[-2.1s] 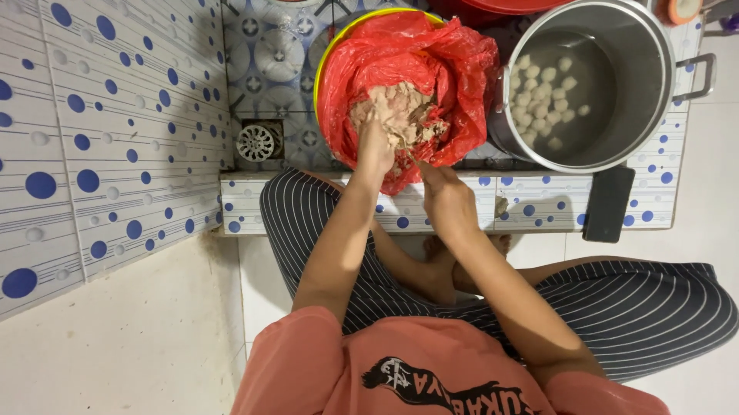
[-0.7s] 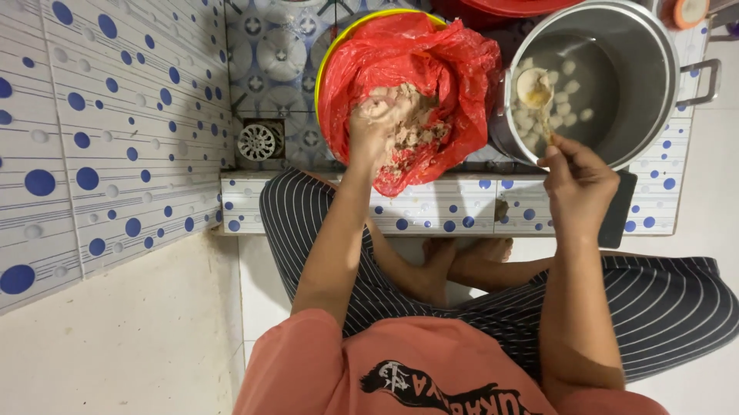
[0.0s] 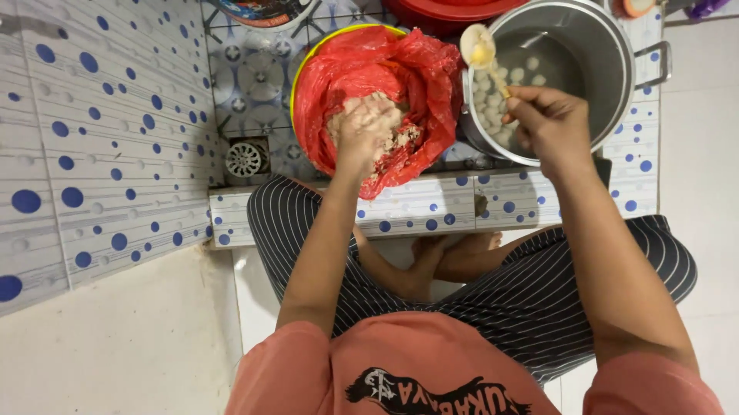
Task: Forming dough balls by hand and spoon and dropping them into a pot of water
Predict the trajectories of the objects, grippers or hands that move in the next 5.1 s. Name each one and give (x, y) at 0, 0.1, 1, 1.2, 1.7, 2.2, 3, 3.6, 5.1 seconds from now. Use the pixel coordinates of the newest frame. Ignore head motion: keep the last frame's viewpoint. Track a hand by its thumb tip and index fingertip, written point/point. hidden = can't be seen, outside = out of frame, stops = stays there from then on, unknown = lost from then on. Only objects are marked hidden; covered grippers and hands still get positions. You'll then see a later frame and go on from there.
gold spoon: (486, 62) (478, 64) (507, 34) (525, 23) (551, 11) (516, 43) (421, 131) (525, 105) (527, 80)
small dough ball: hidden hidden (390, 123) (388, 124) (396, 122) (398, 123) (402, 125) (513, 95) hidden
left hand: (396, 113)/(388, 104) (407, 122)/(396, 112) (417, 134)/(411, 125) (418, 132)/(407, 114) (414, 122)/(403, 114) (431, 124)/(424, 123) (429, 134)/(421, 126) (392, 138)/(391, 135) (358, 140)/(354, 131)
right hand: (508, 101)/(505, 92) (503, 98)/(498, 91) (530, 75)/(525, 68) (544, 68)/(539, 57) (566, 59)/(564, 48) (539, 84)/(536, 72) (450, 153)/(439, 145) (543, 123)/(539, 117) (547, 102)/(540, 98)

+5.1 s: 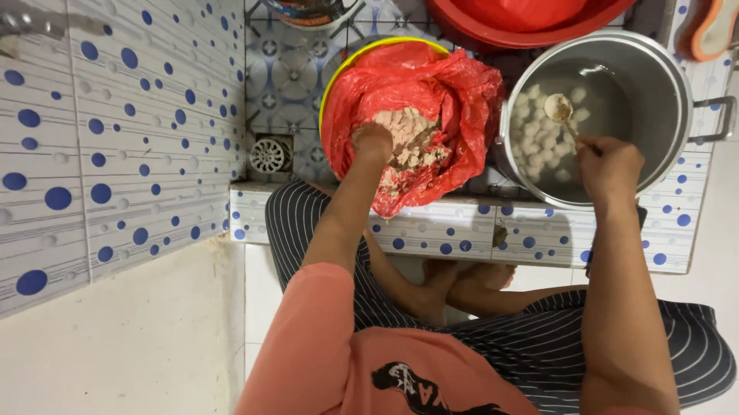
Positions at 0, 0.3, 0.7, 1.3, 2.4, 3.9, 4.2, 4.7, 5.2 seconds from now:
gold spoon: (566, 120) (559, 116) (576, 104) (630, 94) (518, 101) (522, 98) (520, 99) (459, 124) (426, 135)
beige dough mass: (403, 134) (403, 132) (404, 133) (401, 134) (398, 145) (390, 147) (393, 147) (387, 149) (384, 146)
left hand: (381, 153)/(378, 142) (378, 155)/(382, 144) (400, 145)/(397, 149) (386, 119)/(387, 114) (427, 139)/(422, 118) (426, 141)/(421, 123) (428, 142)/(418, 124) (436, 150)/(430, 127) (443, 143)/(430, 138)
right hand: (583, 147)/(577, 140) (577, 145)/(571, 137) (592, 133)/(587, 126) (637, 125)/(634, 121) (537, 136)/(534, 128) (540, 135)/(539, 124) (539, 135)/(537, 127) (491, 163)/(480, 146) (470, 171)/(447, 152)

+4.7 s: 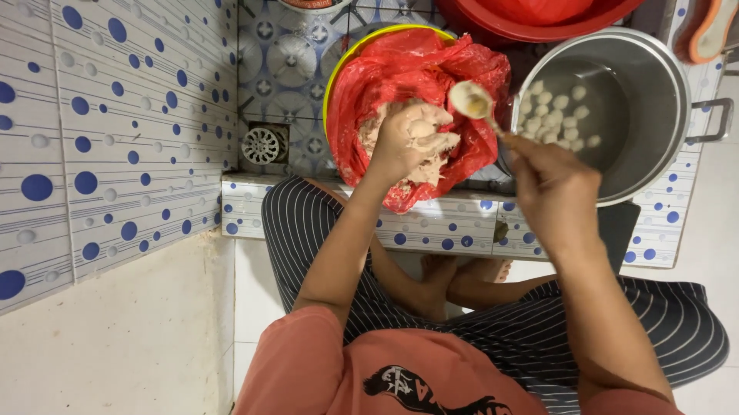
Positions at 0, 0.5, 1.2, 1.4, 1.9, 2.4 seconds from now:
gold spoon: (485, 115) (449, 126) (482, 127) (560, 117) (560, 140) (566, 136)
beige dough mass: (406, 139) (403, 136) (402, 132) (408, 126) (408, 123) (420, 128)
small dough ball: (414, 124) (418, 125) (471, 114) (550, 102) hidden hidden
left hand: (454, 142)/(448, 118) (461, 135)/(448, 130) (424, 132)/(426, 129) (414, 123)/(419, 117) (395, 138)/(384, 137) (389, 80)/(396, 119)
right hand: (517, 157)/(506, 138) (494, 165)/(472, 144) (521, 160)/(507, 149) (575, 147)/(571, 136) (577, 167)/(571, 162) (581, 155)/(576, 149)

